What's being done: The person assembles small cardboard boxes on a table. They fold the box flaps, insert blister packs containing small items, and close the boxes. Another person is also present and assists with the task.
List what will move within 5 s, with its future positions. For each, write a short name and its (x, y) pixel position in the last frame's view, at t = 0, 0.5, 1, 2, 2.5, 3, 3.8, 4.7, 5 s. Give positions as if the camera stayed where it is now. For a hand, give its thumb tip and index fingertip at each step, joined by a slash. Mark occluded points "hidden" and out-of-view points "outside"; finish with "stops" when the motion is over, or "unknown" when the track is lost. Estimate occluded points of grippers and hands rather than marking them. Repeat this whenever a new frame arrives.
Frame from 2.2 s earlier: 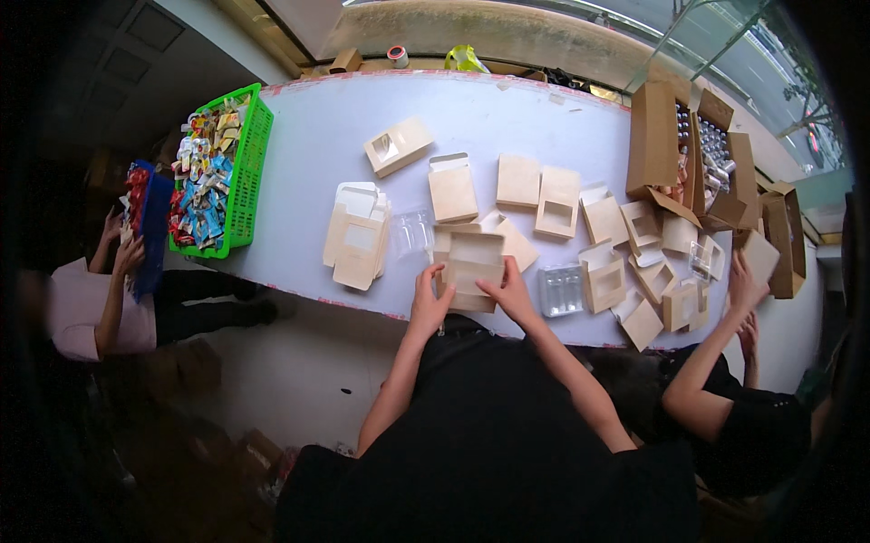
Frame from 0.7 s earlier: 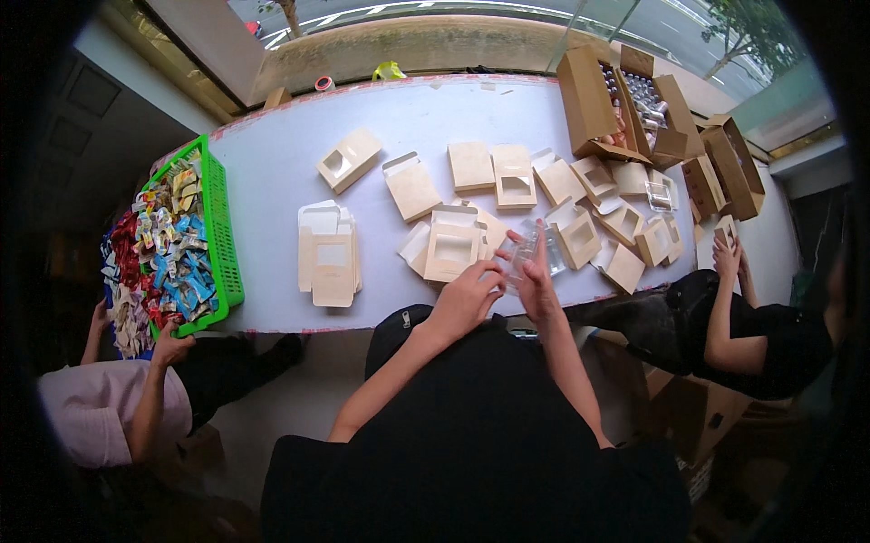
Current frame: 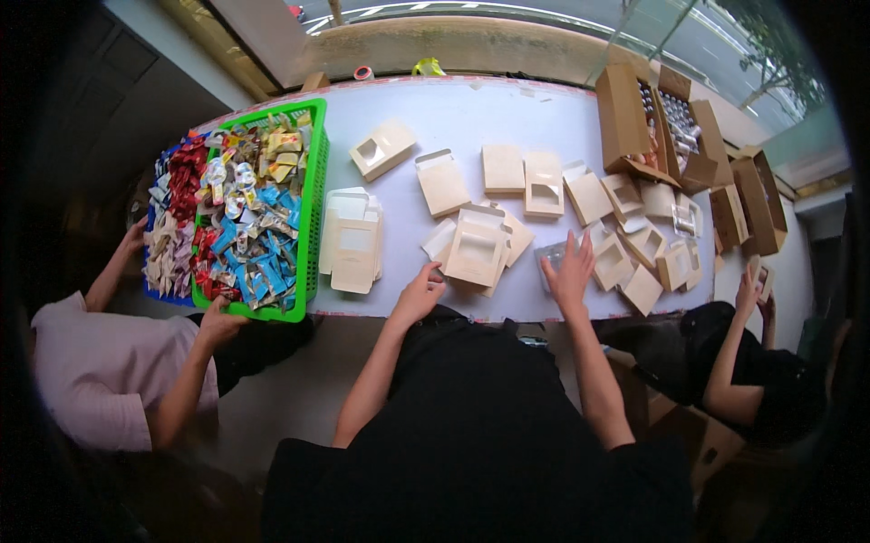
beige window box: (478, 248) (480, 248) (509, 243) (513, 328) (538, 322) (529, 329) (512, 301) (472, 250) (445, 266)
left hand: (441, 286)/(439, 266) (468, 265)/(465, 232) (481, 276)/(456, 237) (484, 334)/(504, 314) (488, 337)/(491, 279) (468, 322)/(478, 285) (463, 300)/(445, 252) (441, 294)/(433, 256) (462, 309)/(461, 260)
right hand: (542, 259)/(570, 231) (501, 259)/(485, 256) (500, 275)/(491, 256) (509, 373)/(514, 284) (501, 360)/(502, 293) (495, 362)/(496, 294) (493, 343)/(478, 279) (497, 284)/(494, 267) (470, 298)/(471, 278)

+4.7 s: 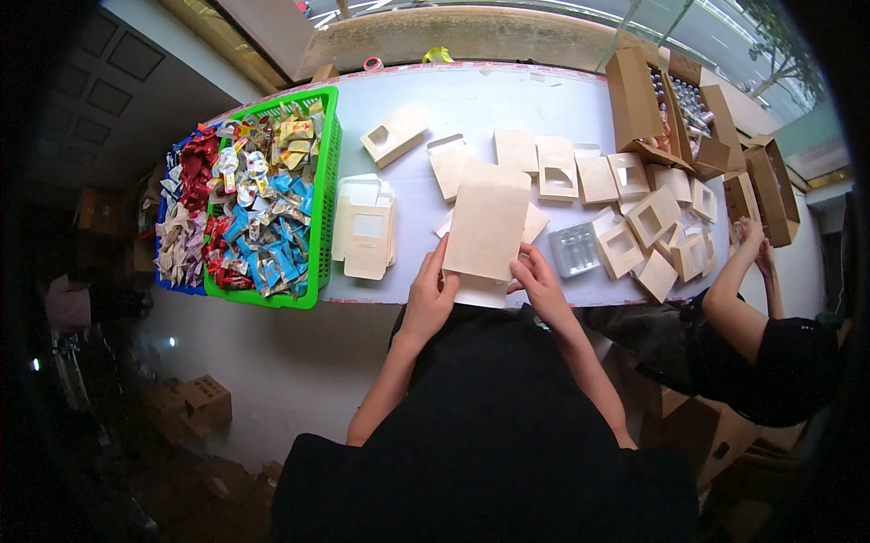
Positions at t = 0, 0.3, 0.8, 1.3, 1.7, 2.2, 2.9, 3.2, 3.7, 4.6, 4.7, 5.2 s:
beige window box: (485, 231) (456, 248) (487, 230) (483, 228) (454, 247) (467, 246) (442, 245) (415, 242) (401, 234) (424, 236) stops
stack of flattened beige boxes: (366, 228) (366, 228) (366, 228) (366, 228) (366, 228) (366, 228) (366, 228) (366, 228) (365, 220) (397, 220) stops
left hand: (454, 273)/(445, 234) (474, 289)/(473, 237) (458, 270)/(448, 251) (456, 272)/(435, 238) (434, 241)/(444, 234) (450, 252)/(453, 250) (427, 266)/(428, 260) (402, 263)/(401, 262) (360, 234)/(344, 219) (432, 234)/(430, 211) (437, 233)/(434, 208) (447, 227)/(435, 198)
right hand: (509, 263)/(507, 247) (482, 277)/(484, 259) (509, 255)/(505, 243) (494, 260)/(500, 238) (492, 255)/(502, 220) (490, 223)/(487, 216) (459, 248)/(461, 244) (440, 245)/(445, 255) (428, 231)/(433, 243) (443, 236)/(459, 217) (444, 235)/(458, 210) (513, 244)/(533, 212)

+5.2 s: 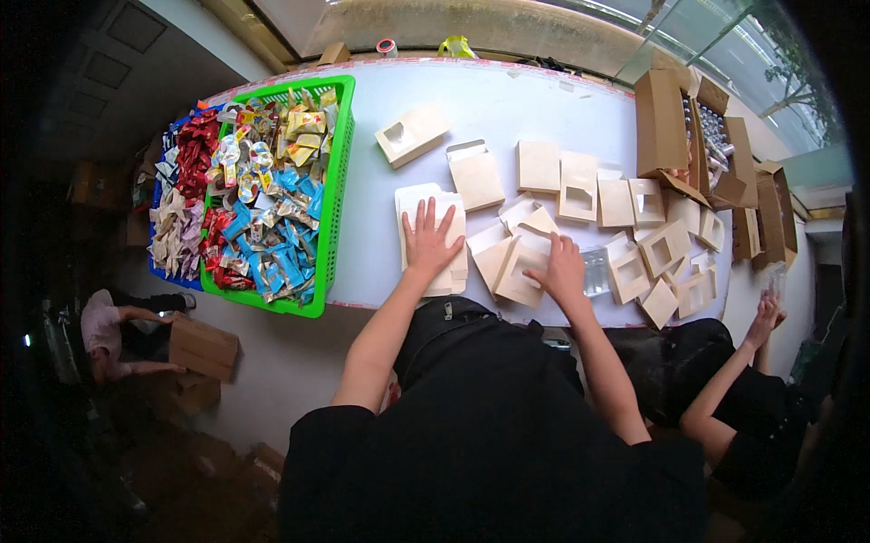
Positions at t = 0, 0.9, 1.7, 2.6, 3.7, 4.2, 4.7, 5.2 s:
beige window box: (526, 269) (563, 269) (557, 272) (549, 266) (438, 251) (435, 245) (435, 232) (437, 230)
beige window box: (492, 255) (492, 255) (492, 255) (492, 255) (492, 255) (492, 255) (516, 271) (557, 269)
left hand: (461, 239)/(452, 207) (531, 282)/(522, 244) (502, 264)/(500, 259) (509, 264)/(494, 252) (428, 260)/(420, 239) (459, 262)/(450, 227) (451, 238)/(442, 206) (487, 287)/(486, 259)
right hand: (529, 264)/(553, 234) (569, 257)/(546, 247) (549, 271)/(553, 254) (545, 271)/(555, 256) (446, 240)/(463, 228) (500, 277)/(513, 246) (509, 299)/(523, 264) (563, 262)/(534, 241)

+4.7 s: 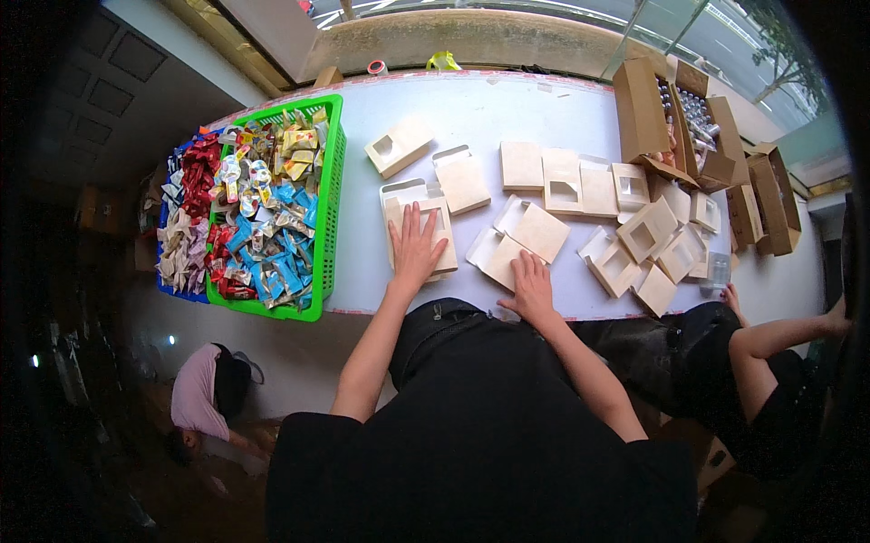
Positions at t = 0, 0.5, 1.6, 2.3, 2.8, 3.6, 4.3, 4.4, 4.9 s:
beige window box: (503, 261) (538, 247) (575, 261) (535, 250) (483, 257) (500, 263) (492, 279) (492, 273) (497, 235)
left hand: (443, 241)/(431, 211) (476, 281)/(474, 254) (509, 279)/(507, 271) (471, 251)/(473, 237) (463, 256)/(458, 243) (482, 254)/(473, 237) (464, 258)/(464, 251) (466, 255)/(467, 245) (482, 263)/(482, 245)
right hand: (505, 299)/(516, 262) (549, 249)/(522, 235) (552, 251)/(533, 245) (525, 252)/(527, 238) (503, 274)/(499, 251) (526, 268)/(515, 263) (505, 271)/(498, 259) (505, 265)/(498, 257) (484, 274)/(490, 245)

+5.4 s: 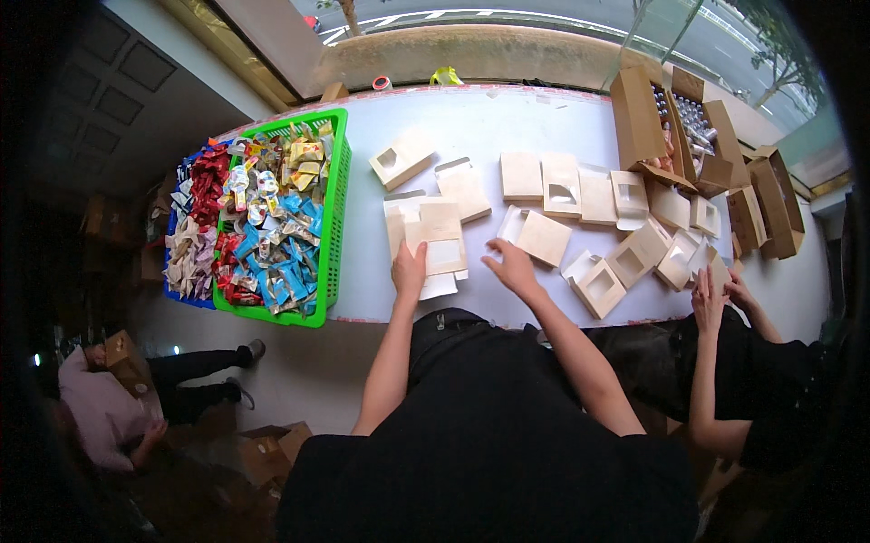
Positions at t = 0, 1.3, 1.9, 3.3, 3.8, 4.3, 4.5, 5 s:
beige window box: (435, 242) (416, 248) (417, 244) (417, 244) (417, 244) (417, 244) (417, 244) hidden
beige window box: (542, 239) (539, 233) (520, 237) (512, 233) (502, 250) (494, 245) (458, 257) (424, 240)
left hand: (423, 242)/(413, 242) (436, 260)/(428, 232) (483, 270)/(479, 256) (475, 288)/(483, 260) (469, 273)/(468, 248) (466, 277)/(469, 263) (421, 264)/(422, 257) (398, 230)/(381, 202)
right hand: (485, 259)/(491, 246) (518, 254)/(523, 220) (549, 238)/(516, 227) (545, 235)/(512, 219) (526, 260)/(506, 242) (504, 278)/(511, 252) (507, 274)/(531, 237) (429, 252)/(437, 248)

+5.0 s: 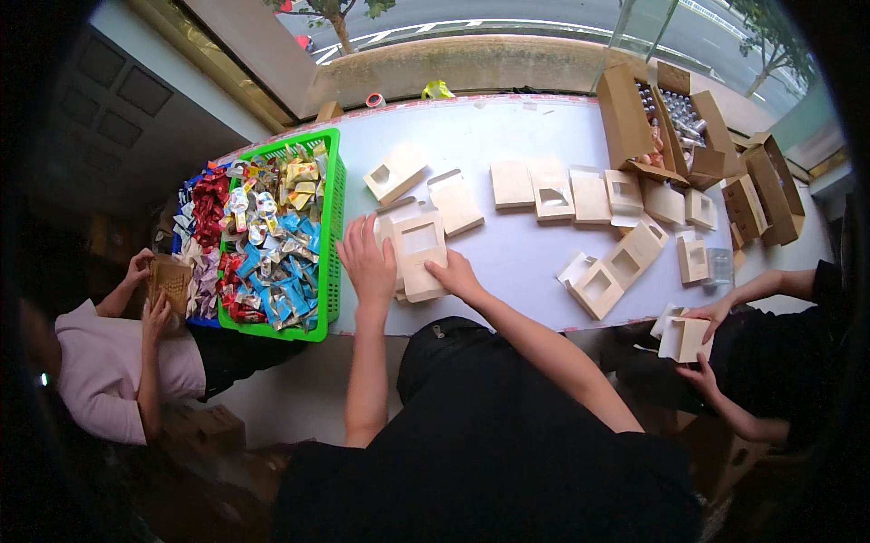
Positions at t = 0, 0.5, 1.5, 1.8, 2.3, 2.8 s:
beige window box: (420, 252) (418, 264) (432, 275) (439, 279) (450, 279) hidden
stack of flattened beige boxes: (394, 242) (408, 259) (426, 272) (433, 274) (442, 274) (451, 258)
left hand: (393, 243)/(375, 217) (409, 268)/(377, 254) (414, 264)/(413, 265) (423, 274)/(417, 264) (411, 251)/(395, 239) (408, 229)/(439, 225)
right hand: (426, 264)/(434, 260) (440, 271)/(459, 264) (436, 267)/(445, 256) (444, 274)/(449, 255) (452, 284)/(465, 255) (466, 305)/(478, 259)

